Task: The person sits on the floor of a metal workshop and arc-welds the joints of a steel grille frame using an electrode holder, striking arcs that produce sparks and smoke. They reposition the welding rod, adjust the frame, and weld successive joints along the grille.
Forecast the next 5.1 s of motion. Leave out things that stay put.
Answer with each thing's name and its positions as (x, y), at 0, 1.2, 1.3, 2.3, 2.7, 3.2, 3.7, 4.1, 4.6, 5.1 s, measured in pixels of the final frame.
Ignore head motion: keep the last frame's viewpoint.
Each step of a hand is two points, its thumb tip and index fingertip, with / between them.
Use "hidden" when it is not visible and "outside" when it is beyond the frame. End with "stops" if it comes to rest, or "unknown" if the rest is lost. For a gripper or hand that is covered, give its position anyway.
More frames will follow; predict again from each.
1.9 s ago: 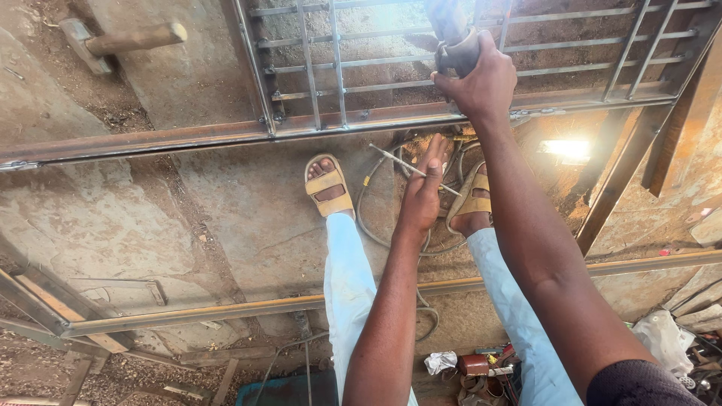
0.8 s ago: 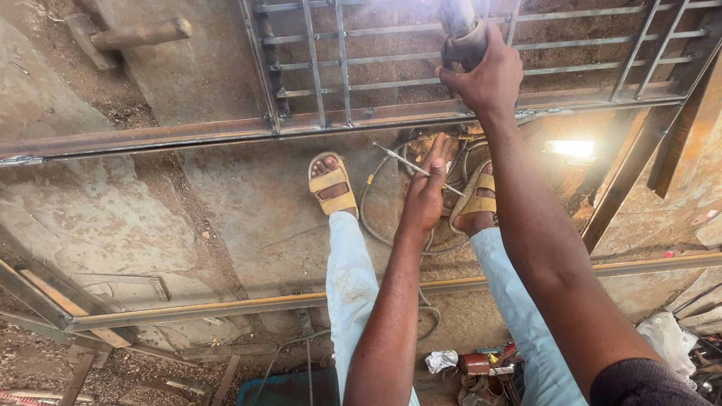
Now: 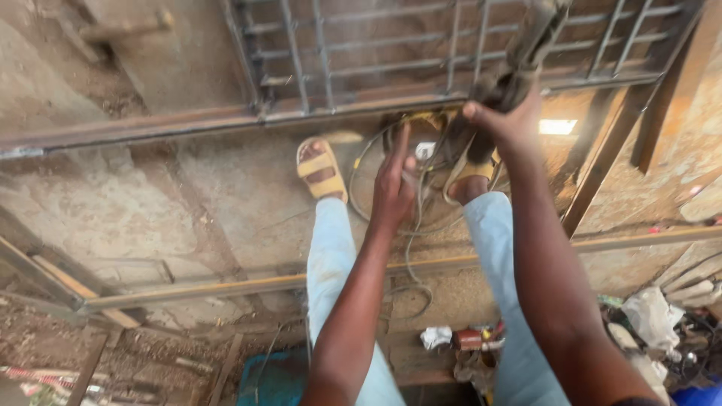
black electrode holder: (513, 70) outside outside outside outside outside outside outside outside outside
thin grey welding rod: (411, 180) (539, 12) (530, 3) (521, 9) (522, 7) (521, 3) (523, 4) (522, 1) (542, 6) (536, 2)
left hand: (413, 155)/(403, 124) (543, 15)/outside (536, 8)/outside (526, 12)/outside (529, 9)/outside (527, 6)/outside (531, 5)/outside (527, 4)/outside (545, 10)/outside (541, 5)/outside
right hand: (468, 109)/(502, 71) outside outside outside outside outside outside outside outside outside

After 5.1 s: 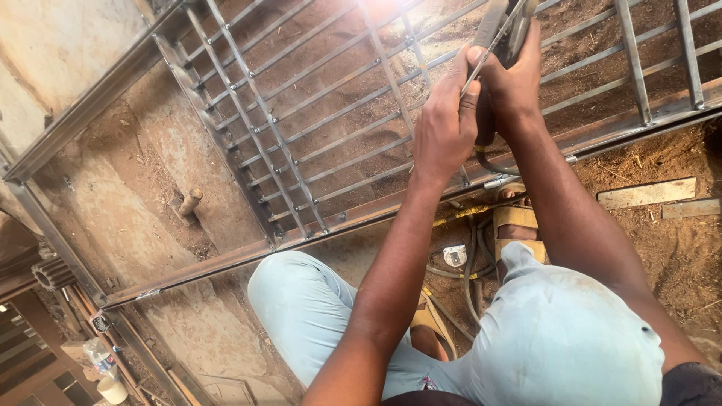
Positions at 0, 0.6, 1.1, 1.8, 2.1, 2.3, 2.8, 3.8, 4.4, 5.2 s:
black electrode holder: (504, 38) (506, 38) (506, 36) (506, 35) (504, 34) (505, 33) (517, 55) (493, 103) stops
thin grey welding rod: (470, 80) (472, 79) (472, 77) (473, 76) (470, 74) (471, 73) (481, 104) (474, 146) (470, 146) (468, 144)
left hand: (475, 81)/(464, 45) (477, 80)/(467, 46) (478, 78)/(464, 39) (477, 75)/(464, 38) (474, 75)/(462, 38) (475, 76)/(462, 39) (481, 102)/(470, 61) (468, 155)/(454, 116) stops
right hand: (474, 50)/(501, 15) (479, 55)/(505, 17) (478, 52)/(505, 16) (477, 51)/(502, 17) (475, 49)/(503, 15) (477, 50)/(503, 12) (484, 75)/(518, 24) (466, 130)/(494, 87) (461, 129)/(488, 86) (460, 127)/(487, 85)

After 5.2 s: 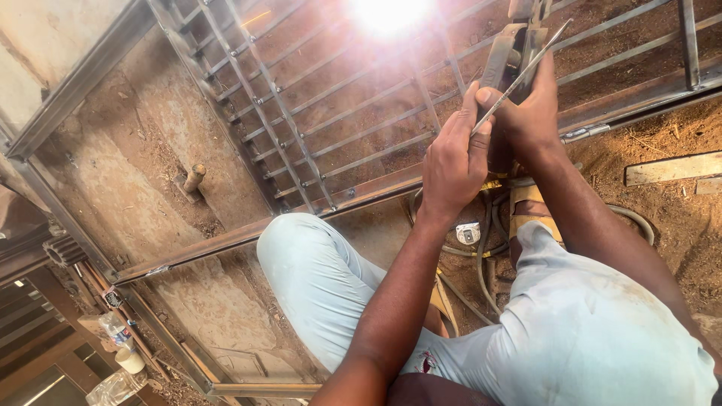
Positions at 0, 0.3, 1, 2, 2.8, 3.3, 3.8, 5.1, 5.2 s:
black electrode holder: (514, 64) (514, 64) (540, 65) (537, 56) (535, 54) (534, 52) (549, 84) (519, 127) (519, 126)
thin grey welding rod: (491, 112) (491, 111) (509, 117) (506, 109) (505, 106) (503, 105) (519, 144) (496, 178) (496, 179)
left hand: (487, 120)/(473, 80) (486, 120)/(472, 80) (503, 125)/(496, 80) (505, 116)/(493, 71) (504, 114)/(490, 71) (501, 113)/(488, 70) (513, 149)/(503, 103) (492, 184)/(482, 143) (492, 185)/(482, 144)
right hand: (481, 93)/(513, 46) (482, 94)/(513, 48) (503, 96)/(541, 50) (498, 89)/(534, 44) (498, 87)/(536, 41) (495, 85)/(533, 44) (508, 120)/(545, 69) (487, 156)/(524, 108) (486, 156)/(522, 110)

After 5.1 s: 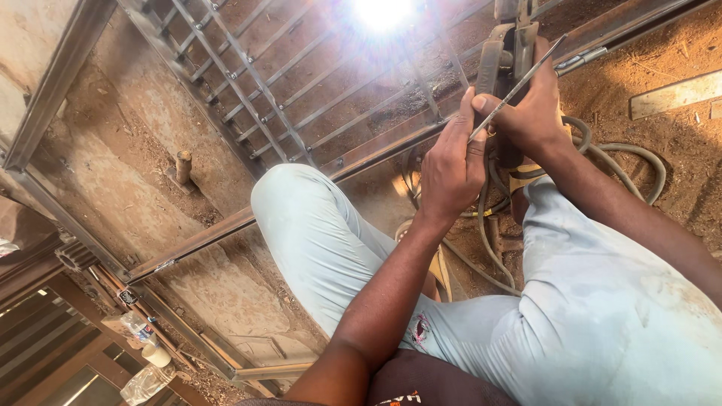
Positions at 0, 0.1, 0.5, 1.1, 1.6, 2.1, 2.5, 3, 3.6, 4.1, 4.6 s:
black electrode holder: (508, 65) (507, 64) (507, 63) (507, 62) (504, 60) (544, 58) (539, 53) (536, 50) (533, 48) stops
thin grey welding rod: (485, 122) (485, 123) (484, 123) (482, 119) (479, 120) (508, 129) (507, 129) (506, 128) (503, 125) stops
left hand: (481, 129)/(467, 86) (481, 131)/(466, 86) (480, 129)/(466, 85) (478, 127)/(463, 86) (476, 128)/(463, 85) (501, 133)/(496, 86) (500, 133)/(498, 87) (498, 133)/(495, 85) (496, 129)/(492, 83) stops
right hand: (475, 102)/(511, 45) (474, 102)/(509, 47) (477, 101)/(514, 42) (474, 101)/(512, 38) (473, 99)/(510, 40) (507, 93)/(548, 40) (506, 86)/(540, 35) (503, 82)/(534, 32) (499, 81)/(534, 32) (500, 82)/(533, 28) (496, 77)/(530, 32)

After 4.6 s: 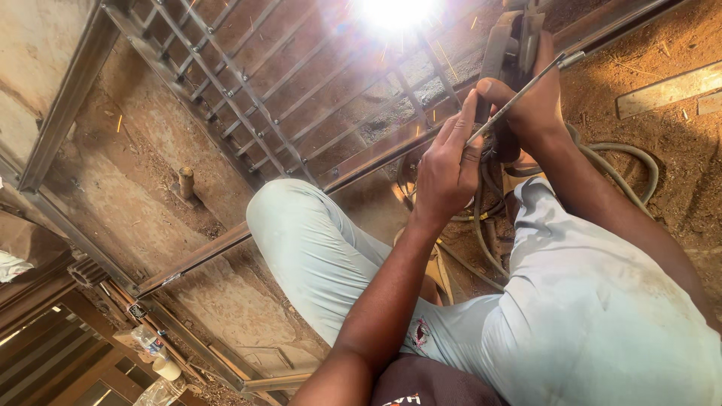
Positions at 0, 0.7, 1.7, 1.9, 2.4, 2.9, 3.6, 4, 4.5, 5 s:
black electrode holder: (511, 52) (508, 53) (519, 110) (516, 110) (514, 109) (512, 108) (511, 108) (511, 108) (545, 111) (547, 105)
thin grey welding rod: (484, 127) (481, 127) (507, 167) (505, 169) (506, 166) (504, 164) (502, 164) (501, 163) (527, 170) (532, 172)
left hand: (477, 134)/(470, 90) (477, 134)/(468, 89) (499, 183)/(485, 142) (496, 186)/(482, 147) (496, 184)/(483, 144) (494, 183)/(481, 140) (491, 182)/(478, 141) (490, 181)/(478, 141) (507, 190)/(506, 140) (510, 191)/(512, 145)
right hand: (479, 85)/(511, 39) (478, 90)/(513, 35) (494, 160)/(525, 96) (489, 161)/(522, 95) (492, 159)/(518, 96) (488, 157)/(514, 94) (486, 156)/(516, 90) (485, 157)/(514, 96) (518, 157)/(552, 89) (521, 143)/(546, 93)

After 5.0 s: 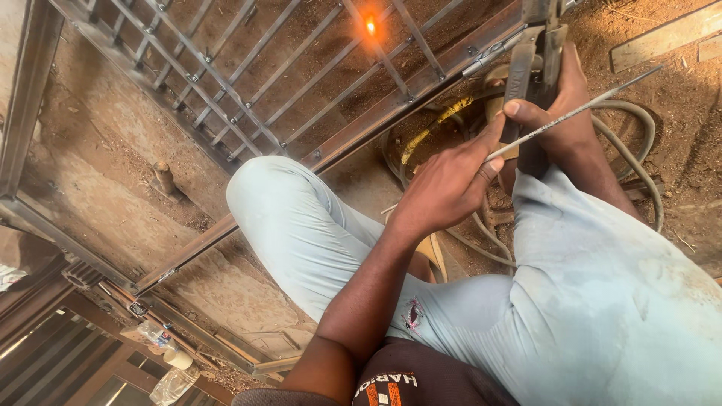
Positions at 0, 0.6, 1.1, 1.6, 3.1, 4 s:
black electrode holder: (536, 63) (528, 61) (526, 60) (525, 60) (532, 60) (590, 64)
thin grey welding rod: (521, 140) (515, 139) (512, 137) (510, 136) (509, 139) (536, 151)
left hand: (499, 162)/(500, 111) (495, 160)/(494, 110) (492, 159)/(492, 109) (491, 158)/(492, 107) (493, 158)/(493, 109) (516, 170)/(521, 120)
right hand: (509, 108)/(534, 50) (500, 107)/(522, 53) (498, 107)/(519, 49) (496, 105)/(520, 50) (499, 111)/(536, 36) (530, 124)/(589, 49)

